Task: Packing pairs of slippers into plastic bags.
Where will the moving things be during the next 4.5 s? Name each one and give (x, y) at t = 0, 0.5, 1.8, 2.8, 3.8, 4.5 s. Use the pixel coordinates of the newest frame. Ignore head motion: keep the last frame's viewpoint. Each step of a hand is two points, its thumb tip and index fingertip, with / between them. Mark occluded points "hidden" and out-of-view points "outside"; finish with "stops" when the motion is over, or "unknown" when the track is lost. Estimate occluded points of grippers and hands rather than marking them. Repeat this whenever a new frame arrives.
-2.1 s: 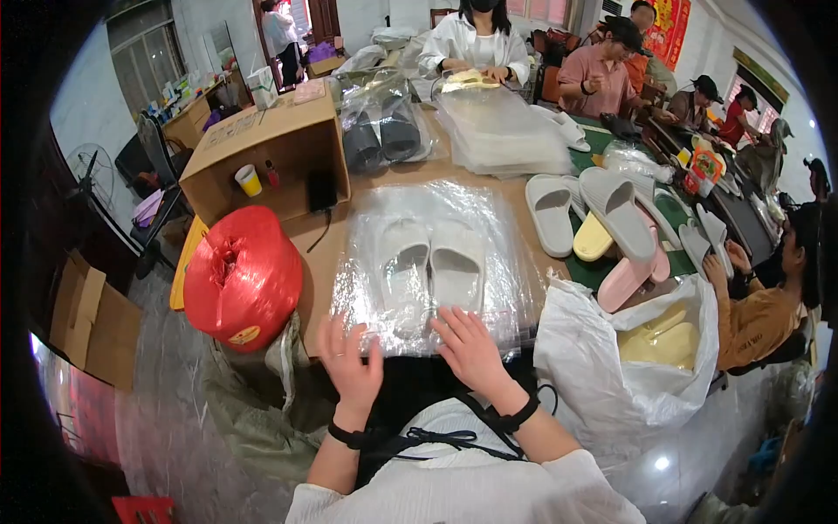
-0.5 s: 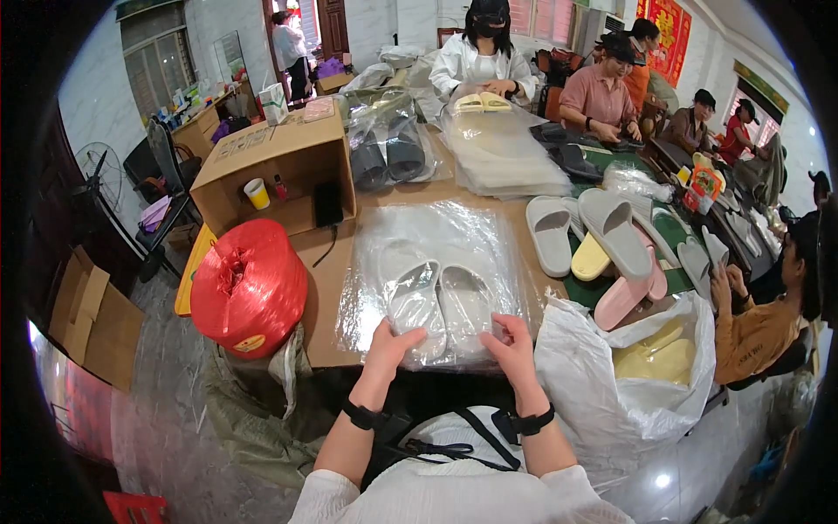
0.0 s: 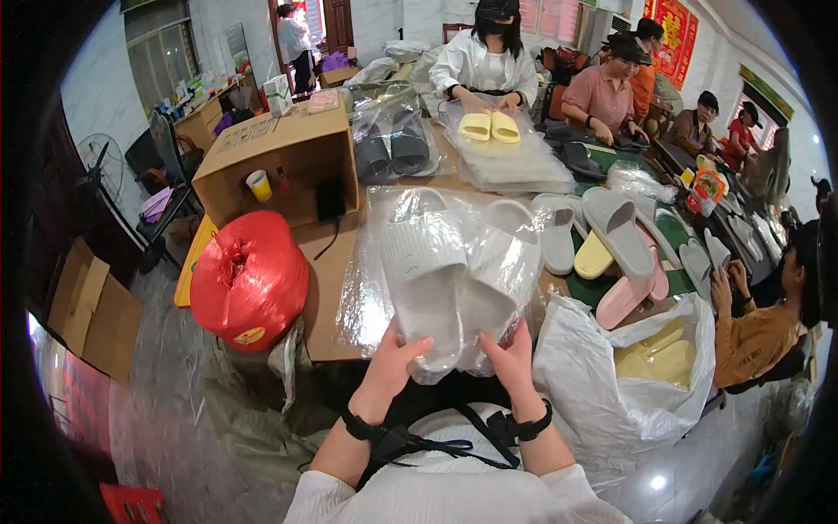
bagged pair of white slippers: (458, 278) (295, 329) (306, 413) hidden hidden hidden
light grey slipper: (618, 232) (618, 232) (618, 232) (618, 232) (622, 231) (668, 180)
left hand: (431, 341)/(426, 310) (294, 412)/(278, 378) (302, 420)/(303, 420) (318, 413)/(309, 420) (436, 345)/(431, 314) (439, 345)/(434, 314)
right hand: (479, 334)/(495, 313) (467, 359)/(475, 329) (475, 340)/(483, 314) (464, 344)/(479, 318) (644, 254)/(645, 253) (676, 238)/(680, 236)

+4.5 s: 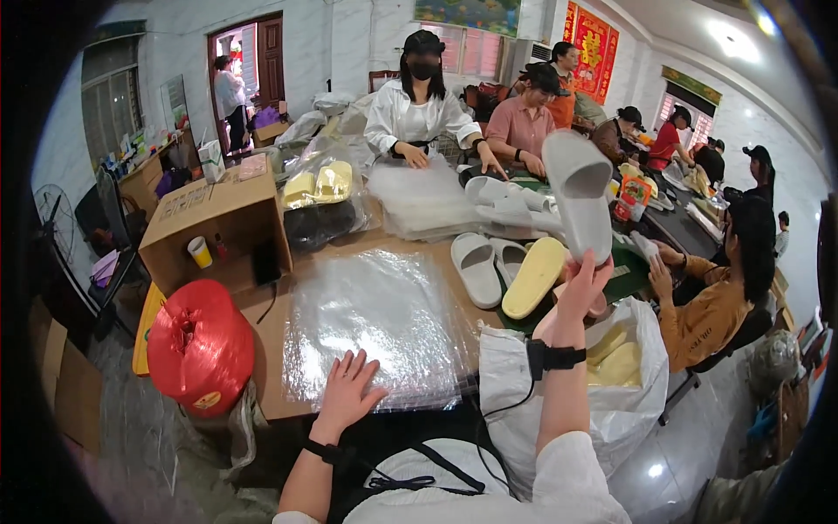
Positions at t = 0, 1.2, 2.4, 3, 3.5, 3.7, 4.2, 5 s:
light grey slipper: (580, 199) (340, 360) (394, 363) (479, 359) (486, 371) (484, 375) (409, 432) (394, 395)
light grey slipper: hidden (385, 329) (445, 346) (501, 340) (518, 361) (515, 363) (430, 375) (435, 350)
left hand: (384, 391)/(375, 363) (384, 389)/(374, 365) (390, 409)/(387, 371) (361, 411)/(360, 384) (366, 409)/(372, 391) (353, 381)/(361, 380) (373, 359)/(384, 356) (420, 404)/(438, 380)
right hand: (596, 252)/(601, 248) (387, 386)/(406, 377) (413, 352)/(430, 349) (489, 360)/(491, 342) (507, 383)/(509, 365) (511, 400)/(510, 381) (445, 419)/(442, 401) (421, 392)/(425, 380)

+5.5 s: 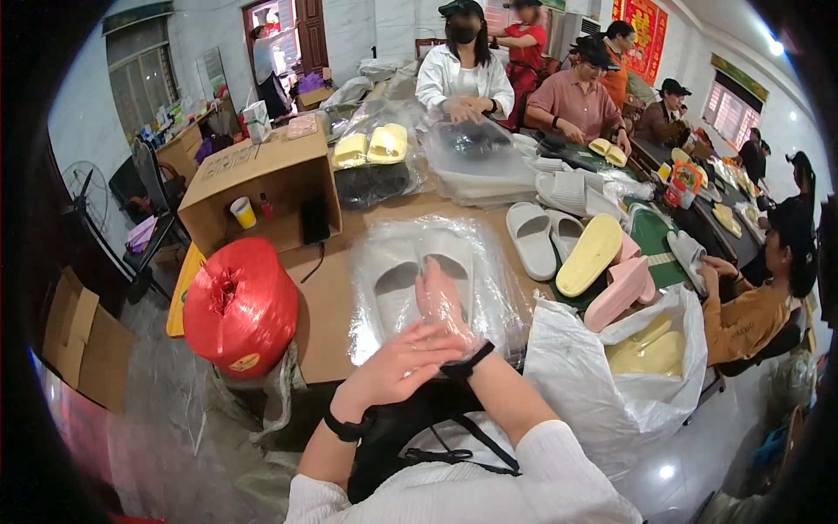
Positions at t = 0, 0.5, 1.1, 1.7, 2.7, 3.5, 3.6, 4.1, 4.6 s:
light grey slipper: (397, 288) (396, 296) (396, 296) (396, 296) (394, 314) (192, 374) (146, 437) (291, 462) (283, 418)
light grey slipper: (446, 275) (446, 289) (446, 289) (446, 289) (448, 295) (275, 336) (171, 382) (324, 467) hidden
clear plastic bag: (429, 288) (425, 295) (424, 298) (428, 296) (420, 301) (227, 369) (158, 422) (290, 467) (274, 420)
left hand: (438, 374)/(461, 362) (369, 353)/(368, 359) (359, 363)/(361, 364) (368, 360)/(367, 359) (397, 353)/(399, 345) (254, 452)/(241, 439) (214, 479)/(199, 474) (311, 505)/(296, 491) (269, 423)/(273, 417)
right hand: (420, 281)/(431, 268) (520, 352)/(521, 360) (510, 321)/(507, 326) (515, 316)/(510, 320) (469, 348)/(476, 323) (470, 360)/(470, 335) (492, 337)/(491, 324) stops

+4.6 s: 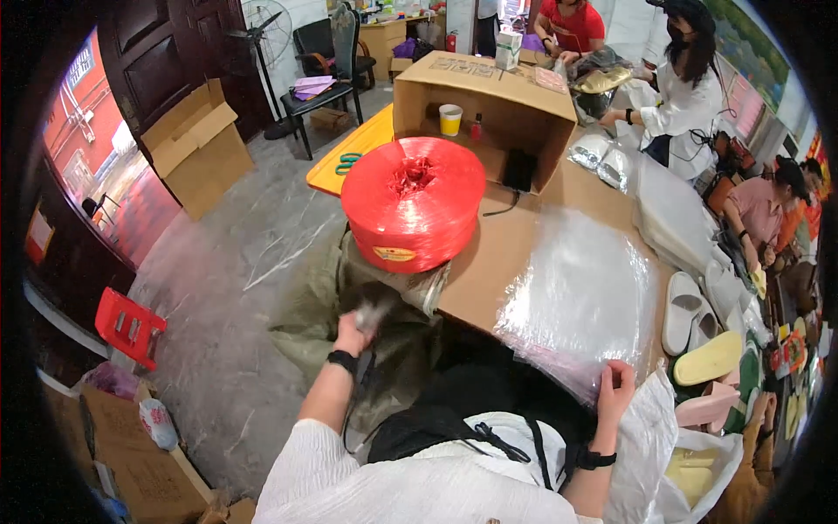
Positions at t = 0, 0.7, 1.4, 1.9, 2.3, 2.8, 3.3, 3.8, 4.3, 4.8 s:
pink slipper: (707, 407) (707, 407) (707, 407) (716, 407) (744, 378) (609, 305) (568, 307) (557, 283) (512, 281) (509, 266)
pink slipper: (724, 390) (724, 390) (724, 390) (727, 403) (764, 372) (681, 307) (614, 321) (602, 286) (582, 296) (582, 296)
left hand: (353, 311)/(362, 308) (419, 388)/(414, 388) (490, 388)/(495, 360) (550, 361)/(568, 327) unknown
right hand: (608, 370)/(611, 366) (609, 373)/(612, 370) (665, 372)/(680, 372) (684, 410)/(704, 418) (716, 402)/(737, 403) (680, 365)/(684, 343) (627, 358)/(632, 347) (561, 359)/(561, 337) (537, 325)/(554, 308) (487, 318)/(511, 298)

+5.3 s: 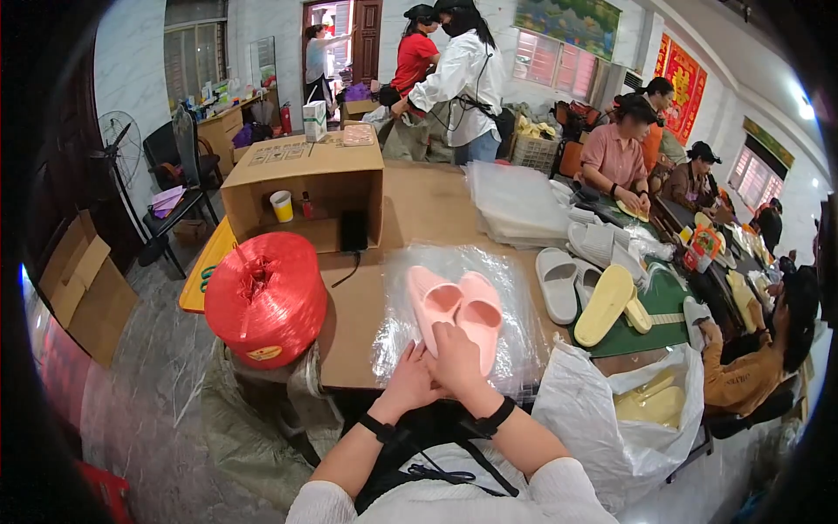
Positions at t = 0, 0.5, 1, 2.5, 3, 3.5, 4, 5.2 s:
pink slipper: (432, 308) (438, 328) (443, 326) (554, 376) (486, 412) (480, 411) (443, 324) (431, 315)
pink slipper: (478, 318) (491, 316) (486, 317) (571, 386) (526, 367) (521, 374) (489, 325) (477, 314)
left hand: (450, 387)/(447, 355) (454, 390)/(452, 352) (452, 390)/(448, 353) (449, 397)/(450, 372) (428, 348)/(436, 351) (460, 380)/(475, 361) (471, 402)/(497, 389) (389, 371)/(390, 373)
right hand: (426, 352)/(434, 336) (444, 340)/(469, 324) (461, 315)/(469, 315) (565, 360)/(580, 339) (514, 407)/(520, 385) (503, 404)/(503, 387) (458, 340)/(470, 318) (527, 364)/(523, 367)

